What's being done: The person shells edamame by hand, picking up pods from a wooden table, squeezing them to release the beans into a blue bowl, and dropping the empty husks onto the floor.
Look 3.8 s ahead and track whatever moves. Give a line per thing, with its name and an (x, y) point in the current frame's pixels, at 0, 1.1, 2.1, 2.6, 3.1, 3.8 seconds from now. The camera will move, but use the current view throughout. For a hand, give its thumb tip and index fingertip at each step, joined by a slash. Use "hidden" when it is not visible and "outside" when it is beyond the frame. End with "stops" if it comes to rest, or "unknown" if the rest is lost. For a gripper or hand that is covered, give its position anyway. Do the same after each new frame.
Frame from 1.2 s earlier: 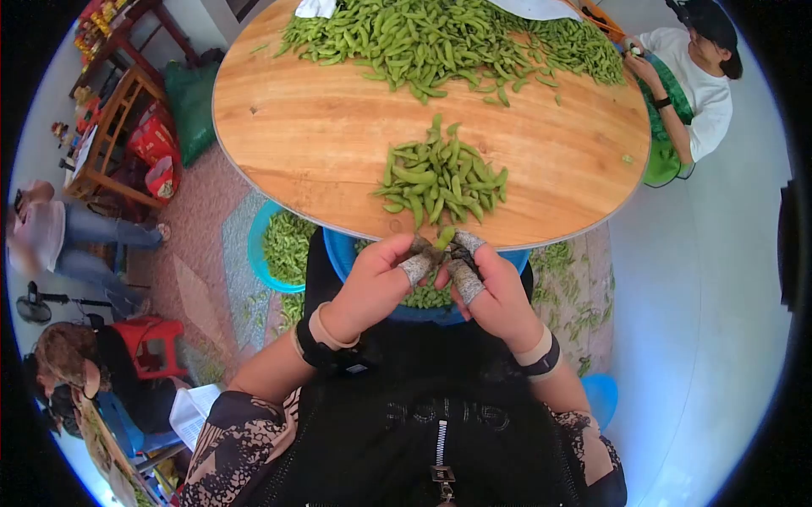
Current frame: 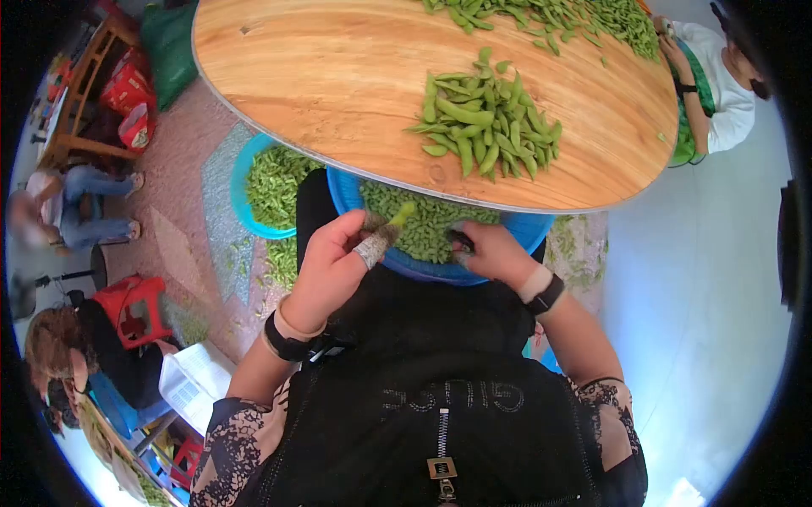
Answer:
green edamame pod: (401, 217) (494, 229) (456, 226) (449, 239) (461, 238) (461, 221)
left hand: (386, 236)/(395, 230) (474, 247)/(482, 251) (438, 246)/(437, 233) (434, 243)/(436, 256) (447, 241)/(448, 251) (447, 236)/(453, 215)
right hand: (460, 252)/(455, 234) (504, 262)/(491, 231) (465, 245)/(454, 243) (457, 237)/(451, 236) (453, 231)/(450, 228) (473, 223)/(467, 221)

